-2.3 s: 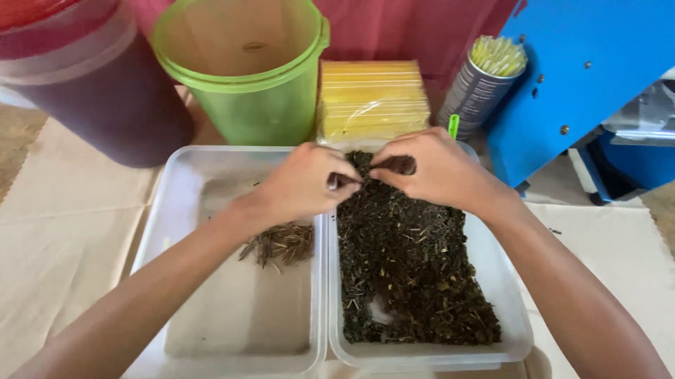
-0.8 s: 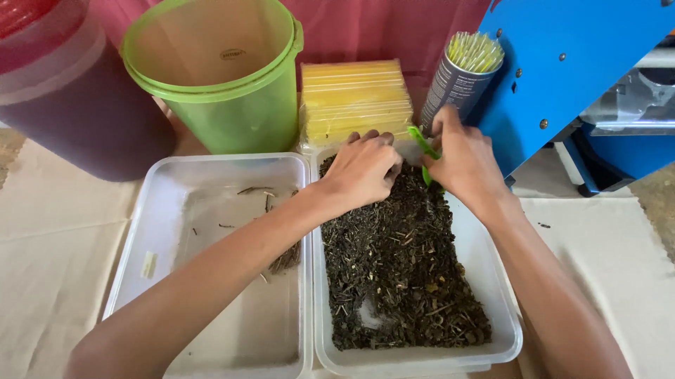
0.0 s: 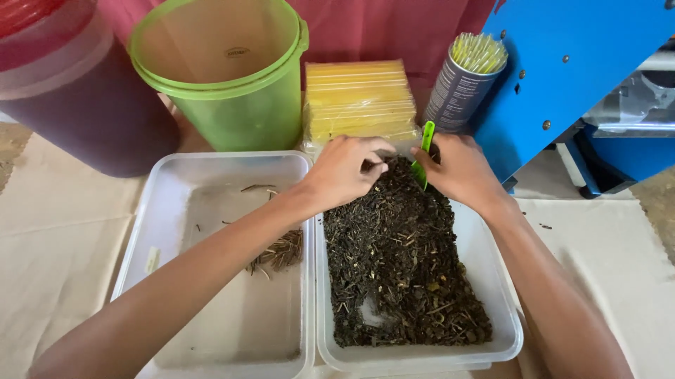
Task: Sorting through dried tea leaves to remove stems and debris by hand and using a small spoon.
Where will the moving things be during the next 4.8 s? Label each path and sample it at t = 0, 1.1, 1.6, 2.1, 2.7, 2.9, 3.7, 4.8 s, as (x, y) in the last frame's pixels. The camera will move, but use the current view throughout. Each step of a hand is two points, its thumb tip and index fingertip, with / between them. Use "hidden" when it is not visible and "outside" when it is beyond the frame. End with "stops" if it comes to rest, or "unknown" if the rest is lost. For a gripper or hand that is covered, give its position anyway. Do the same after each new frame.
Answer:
small green plastic spoon: (423, 156) (379, 144) stops
left hand: (380, 166)/(393, 160) (357, 174)/(365, 163) (358, 170)/(363, 159) (359, 173)/(367, 169) (359, 176)/(365, 172) (359, 176)/(366, 172) (362, 176)/(367, 173) (360, 180)/(370, 178)
right hand: (409, 147)/(427, 162) (384, 152)/(383, 143) (371, 170)/(366, 163) (373, 179)/(367, 173) (369, 184)/(367, 178) (372, 184)/(370, 181) (370, 186)/(368, 182) (373, 193)/(369, 188)

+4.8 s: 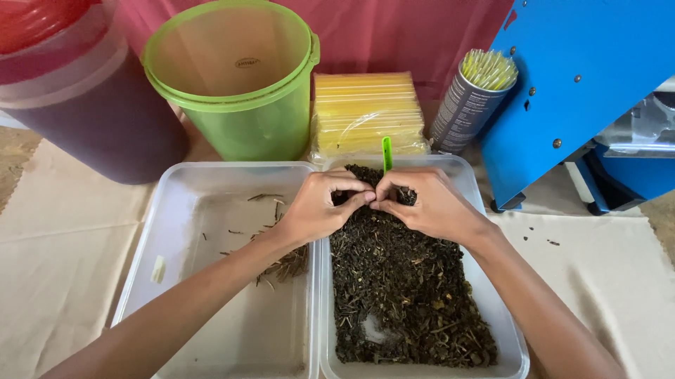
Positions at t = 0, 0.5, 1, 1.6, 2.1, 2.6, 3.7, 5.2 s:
small green plastic spoon: (387, 159) (387, 159) (387, 159) (386, 162) (411, 162) (428, 167) (418, 160) (418, 160)
small bunch of tea stems: (374, 195) (365, 179) (354, 177) (353, 178) (361, 180) (369, 182) (364, 182) (375, 191)
left hand: (367, 195)/(376, 193) (361, 181)/(370, 178) (352, 169)/(357, 175) (354, 178)/(362, 177) (362, 176)/(364, 172) (367, 180)/(370, 175) (360, 180)/(373, 172) (368, 195)/(376, 187)
right hand: (379, 208)/(375, 203) (388, 179)/(380, 174) (383, 185)/(384, 179) (390, 175)/(390, 143) (409, 155)/(406, 150) (423, 157)/(428, 165) (387, 205)/(383, 199) (388, 190)/(384, 186)

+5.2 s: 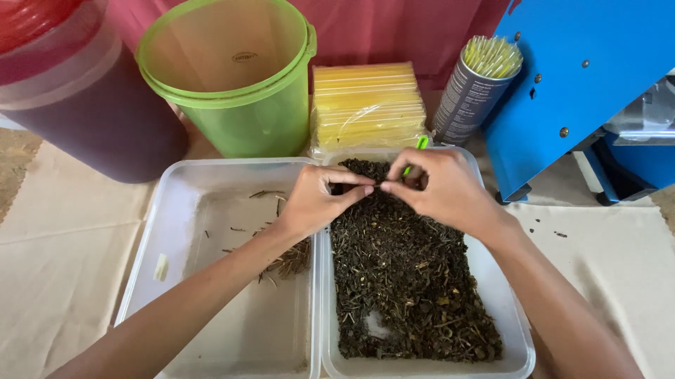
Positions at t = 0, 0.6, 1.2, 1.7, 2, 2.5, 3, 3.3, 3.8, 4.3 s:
small green plastic spoon: (420, 149) (420, 149) (420, 149) (420, 149) (420, 149) (420, 149) (420, 149) (420, 149) (420, 149) (410, 161)
right hand: (388, 184)/(385, 180) (402, 216)/(389, 214) (402, 186)/(388, 180) (425, 197)/(418, 194) (426, 216)/(429, 216) (409, 217)/(391, 213) (399, 193)/(397, 192) (390, 188)/(383, 190) (384, 181)/(385, 180) (401, 167)/(405, 167)

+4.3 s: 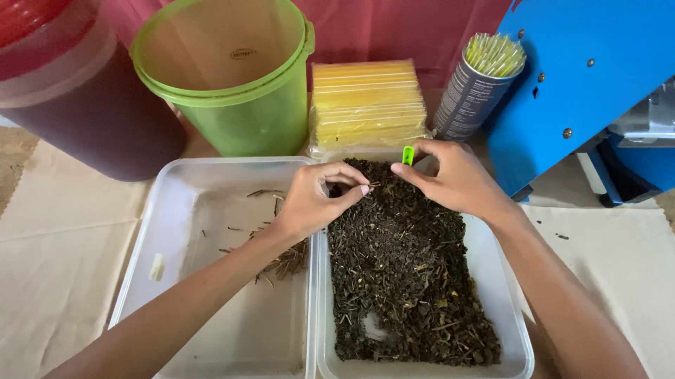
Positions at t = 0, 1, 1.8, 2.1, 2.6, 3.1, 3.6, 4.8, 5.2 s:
small green plastic spoon: (406, 163) (427, 205) (435, 166) (450, 196) (429, 208) (415, 168) (389, 163) (377, 263) (369, 262)
small bunch of tea stems: (372, 185) (365, 178) (366, 182) (368, 182) (368, 184) (350, 166) (342, 160) (361, 168) (362, 170)
left hand: (362, 191)/(371, 182) (360, 182)/(369, 172) (361, 180)/(369, 174) (363, 184)/(371, 177) (360, 183)/(371, 176) (346, 165)/(356, 158) (339, 157)/(338, 130) (362, 175)/(366, 164) (359, 176)/(366, 163)
right hand: (400, 167)/(404, 168) (428, 208)/(422, 190) (435, 148)/(425, 140) (442, 165)/(438, 155) (418, 185)/(416, 166) (420, 153)/(413, 147) (406, 159)/(402, 154) (386, 273)/(400, 274) (372, 267)/(388, 270)

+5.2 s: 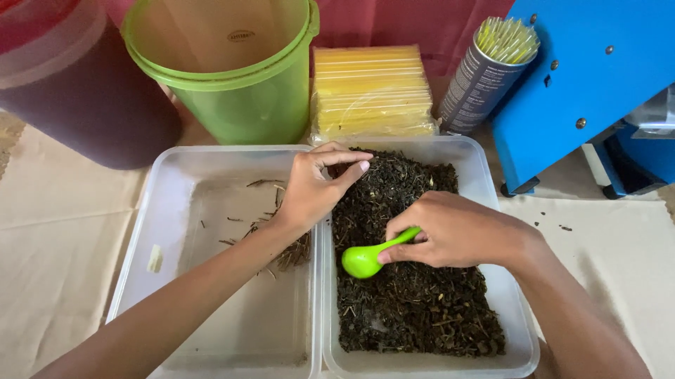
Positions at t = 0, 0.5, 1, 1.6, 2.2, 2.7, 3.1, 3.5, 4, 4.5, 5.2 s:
small green plastic spoon: (377, 254) (431, 221) (391, 160) (404, 196) (465, 171) (475, 201) (420, 198) (401, 179) (380, 180) stops
small bunch of tea stems: (368, 159) (371, 160) (341, 134) (350, 142) (359, 156) (361, 157) (362, 159) (363, 155) (345, 136) (340, 135) (365, 151)
left hand: (364, 165)/(373, 152) (370, 167)/(374, 156) (340, 142)/(343, 137) (347, 147)/(353, 143) (365, 161)/(362, 154) (367, 163)/(363, 156) (365, 163)/(364, 158) (361, 158)/(363, 142) (339, 139)/(351, 151) (336, 135)/(346, 150) (366, 153)/(368, 156)
right hand: (378, 258)/(393, 262) (428, 227)/(450, 238) (403, 161)/(415, 184) (423, 187)/(438, 215) (476, 168)/(477, 170) (484, 182)/(487, 191) (420, 192)/(416, 196) (402, 184)/(393, 170) (384, 184)/(375, 177) (373, 201)/(359, 195) (382, 158)/(372, 144)

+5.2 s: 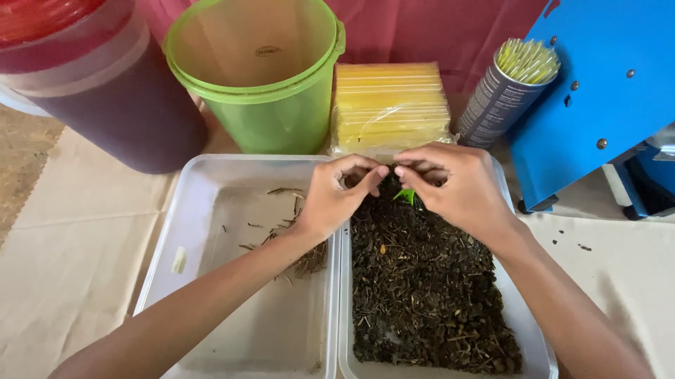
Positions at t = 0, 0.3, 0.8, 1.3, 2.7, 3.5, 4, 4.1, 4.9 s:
small green plastic spoon: (408, 193) (408, 193) (408, 193) (408, 193) (408, 193) (414, 187) (477, 167) (473, 171) (461, 213)
small bunch of tea stems: (387, 165) (390, 173) (390, 175) (388, 182) (296, 211) hidden hidden hidden hidden
left hand: (387, 167)/(390, 170) (387, 173)/(392, 175) (382, 174)/(390, 185) (385, 182)/(394, 184) (298, 232)/(299, 219) (390, 210)/(396, 206) (407, 187)/(377, 213) (399, 188)/(369, 216) (396, 189)/(365, 222)
right hand: (404, 173)/(394, 159) (405, 177)/(394, 170) (403, 185)/(393, 176) (404, 188)/(393, 177) (327, 199)/(315, 212) (411, 167)/(405, 168) (468, 142)/(477, 149) (462, 147)/(472, 154) (442, 200)/(459, 218)

